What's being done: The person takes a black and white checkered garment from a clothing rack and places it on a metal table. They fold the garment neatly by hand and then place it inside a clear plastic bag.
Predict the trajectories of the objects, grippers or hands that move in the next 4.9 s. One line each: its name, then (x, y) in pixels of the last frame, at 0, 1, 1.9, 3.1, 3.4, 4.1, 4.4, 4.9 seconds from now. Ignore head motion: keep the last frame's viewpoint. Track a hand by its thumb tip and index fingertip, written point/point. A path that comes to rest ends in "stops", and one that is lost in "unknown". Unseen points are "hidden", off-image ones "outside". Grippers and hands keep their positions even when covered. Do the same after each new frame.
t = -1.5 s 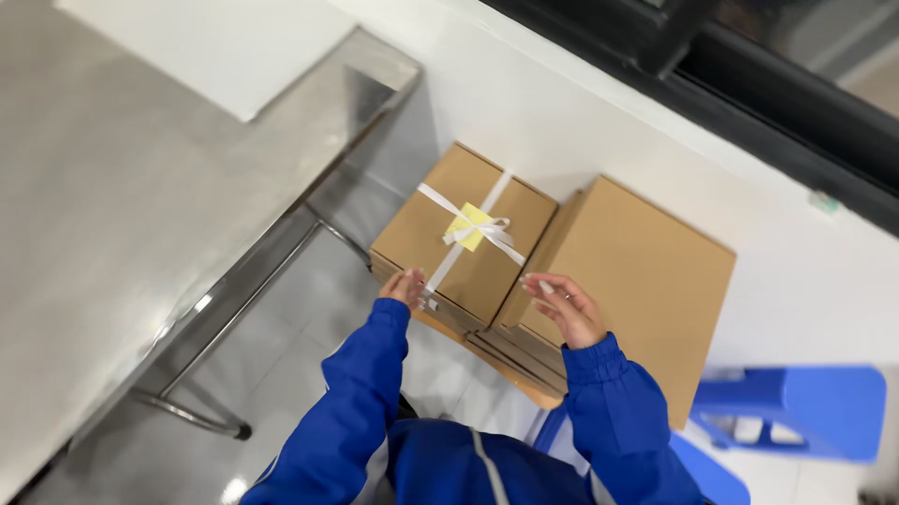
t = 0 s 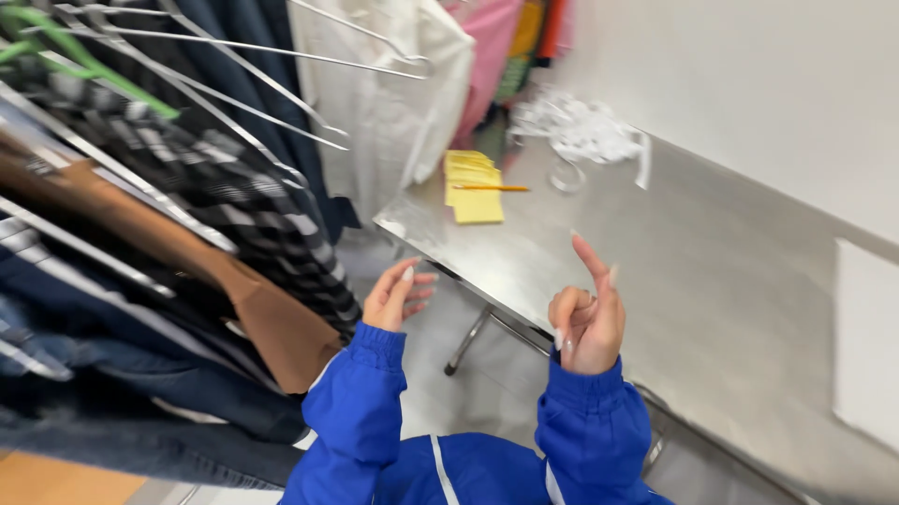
black and white checkered pants: (239, 196) (188, 167) (277, 175) (451, 236) (502, 264) (564, 358) (595, 389) (665, 417)
left hand: (411, 273)/(417, 263) (296, 200)/(289, 211) (321, 186)/(309, 181) (447, 199)/(442, 192) (522, 222)/(505, 222) (502, 329)/(505, 299) (535, 326)/(541, 298) (625, 307)/(611, 299)
right hand: (610, 275)/(574, 242) (369, 224)/(354, 213) (350, 173)/(348, 179) (470, 179)/(469, 191) (517, 235)/(513, 215) (717, 381)/(718, 378) (745, 448)/(748, 442) (807, 436)/(800, 437)

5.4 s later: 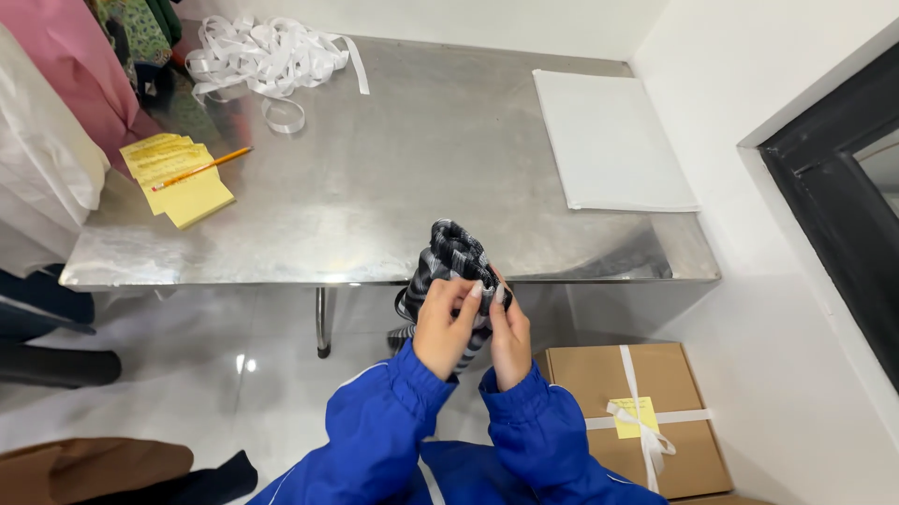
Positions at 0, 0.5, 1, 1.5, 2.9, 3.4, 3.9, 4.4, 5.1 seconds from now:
black and white checkered pants: (449, 274) (487, 337) (486, 344) (476, 321) (488, 345) (484, 360) (483, 349) (507, 357) (469, 346)
left hand: (480, 290)/(479, 288) (511, 306)/(483, 284) (476, 312)/(463, 275) (481, 274)/(462, 256) (484, 312)/(467, 300) (505, 311)/(489, 294) (409, 329)/(408, 323) (416, 320)/(408, 347) (380, 313)/(366, 297)
right hand: (500, 287)/(487, 267) (529, 305)/(503, 282) (541, 311)/(539, 287) (533, 309)/(526, 264) (537, 307)/(538, 291) (498, 325)/(509, 274) (518, 304)/(524, 297) (549, 300)/(553, 283) (568, 320)/(586, 300)

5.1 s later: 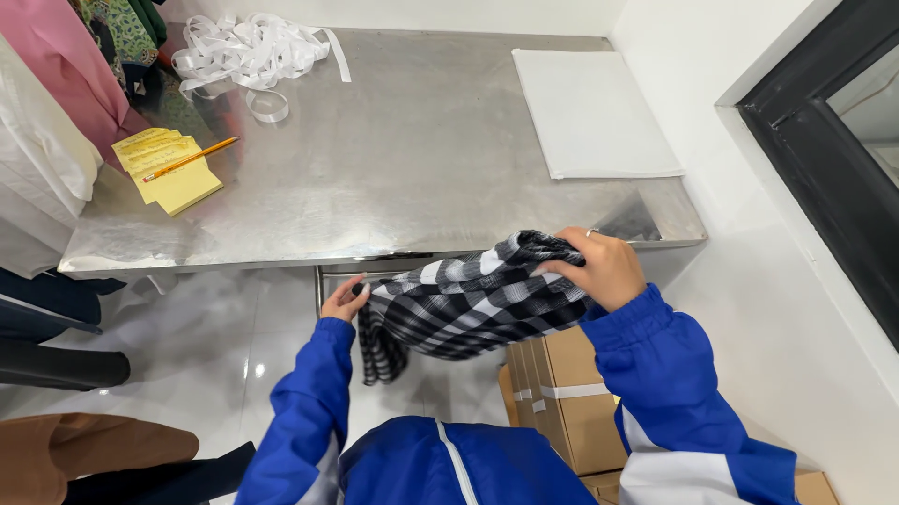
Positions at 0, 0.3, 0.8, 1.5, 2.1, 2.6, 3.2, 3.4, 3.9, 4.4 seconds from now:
black and white checkered pants: (457, 306) (453, 300) (448, 294) (455, 135) (461, 39) (519, 21) (540, 27) (548, 16) outside outside
left hand: (372, 286)/(359, 272) (360, 296)/(355, 292) (337, 267)/(323, 261) (346, 154)/(339, 161) (402, 88)/(395, 89) (464, 104)/(456, 106) (516, 112)/(513, 97) (535, 118)/(536, 100) (537, 124)/(538, 105) (538, 126)/(540, 104)
right hand: (545, 266)/(561, 245) (548, 258)/(569, 250) (565, 219)/(580, 216) (582, 143)/(594, 155) (580, 127)/(586, 130) (628, 114)/(635, 110) (626, 137)/(654, 138) (640, 122)/(661, 110) (534, 111)/(539, 90) (589, 105)/(598, 90)

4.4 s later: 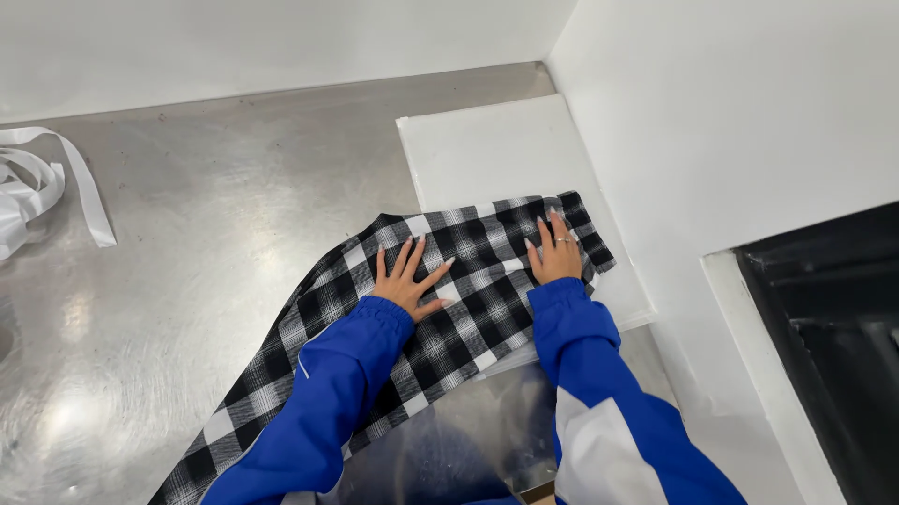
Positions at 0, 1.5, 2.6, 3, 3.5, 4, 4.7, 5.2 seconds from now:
black and white checkered pants: (428, 325) (428, 325) (428, 325) (428, 325) (428, 325) (376, 347) (389, 330) (350, 348)
left hand: (449, 303)/(451, 262) (497, 262)/(494, 229) (480, 293)/(498, 228) (481, 292)/(496, 229) (394, 310)/(379, 278) (255, 375)/(255, 377) (272, 381)/(277, 377) (192, 373)/(187, 364)
right hand: (526, 240)/(537, 217) (502, 255)/(516, 224) (504, 235)/(522, 204) (537, 282)/(559, 253) (417, 323)/(420, 290) (317, 407)/(323, 381) (322, 380)/(335, 343) (315, 370)/(328, 332)

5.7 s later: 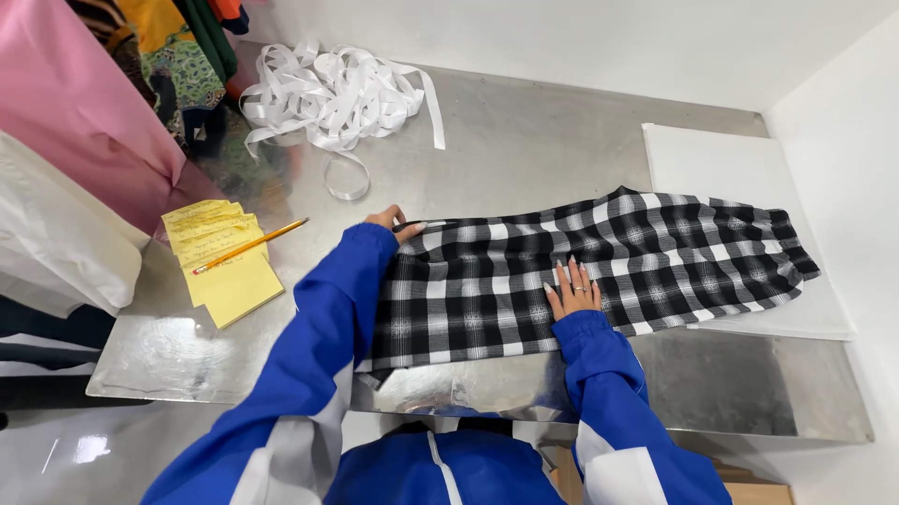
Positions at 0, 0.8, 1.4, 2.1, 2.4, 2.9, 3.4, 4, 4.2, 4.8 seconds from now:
black and white checkered pants: (569, 274) (546, 280) (541, 281) (523, 281) (525, 282) (533, 280) (538, 287) (542, 288) (533, 292) (530, 306)
left hand: (422, 227)/(403, 226) (340, 259)/(313, 250) (351, 284)/(342, 281) (305, 317)/(288, 318) (293, 287)/(265, 294) (293, 269)/(269, 267) (337, 263)/(324, 246) (381, 263)/(371, 226) (454, 247)/(446, 228) (484, 244)/(473, 235)
right hand: (545, 287)/(557, 264) (534, 270)/(543, 251) (501, 241)/(494, 223) (483, 236)/(481, 219) (482, 235)/(485, 219) (522, 229)/(517, 215) (522, 231)/(529, 219) (535, 223)/(544, 218) (534, 219)/(545, 218) (509, 248)/(517, 231)

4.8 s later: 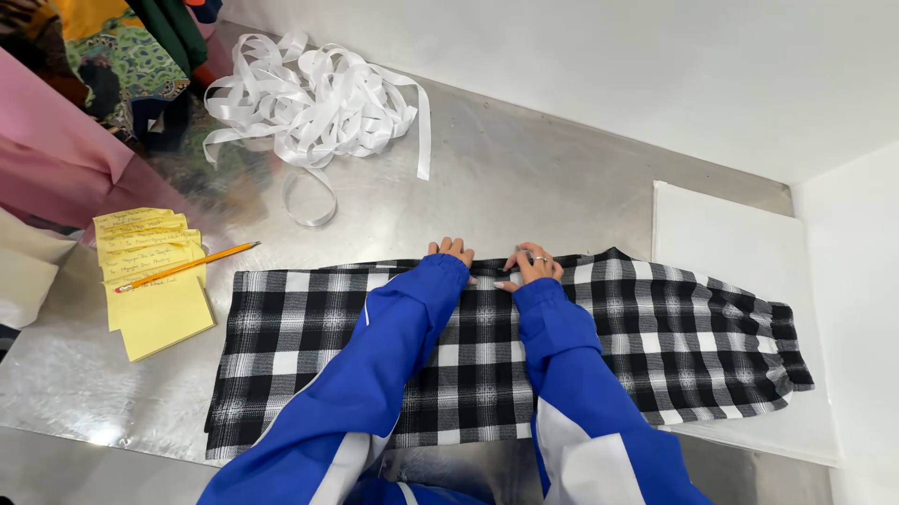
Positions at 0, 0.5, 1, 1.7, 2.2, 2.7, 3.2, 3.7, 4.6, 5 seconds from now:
black and white checkered pants: (513, 346) (519, 348) (539, 339) (546, 320) (546, 328) (544, 331) (540, 329) (539, 323) (532, 332) (532, 332)
left hand: (474, 277)/(464, 265) (474, 272)/(464, 264) (353, 297)/(354, 277) (291, 257)/(279, 245) (293, 256)/(285, 239) (298, 263)/(285, 249) (289, 249)/(276, 239) (263, 225)/(263, 222) (401, 275)/(380, 252) (448, 296)/(436, 265)
right hand: (500, 285)/(511, 269) (506, 278)/(521, 267) (546, 265)/(566, 260) (446, 277)/(449, 260) (413, 294)/(414, 271) (413, 298)/(415, 275) (423, 260)/(429, 248) (431, 246)/(437, 234) (576, 270)/(600, 253) (623, 293)/(650, 279)

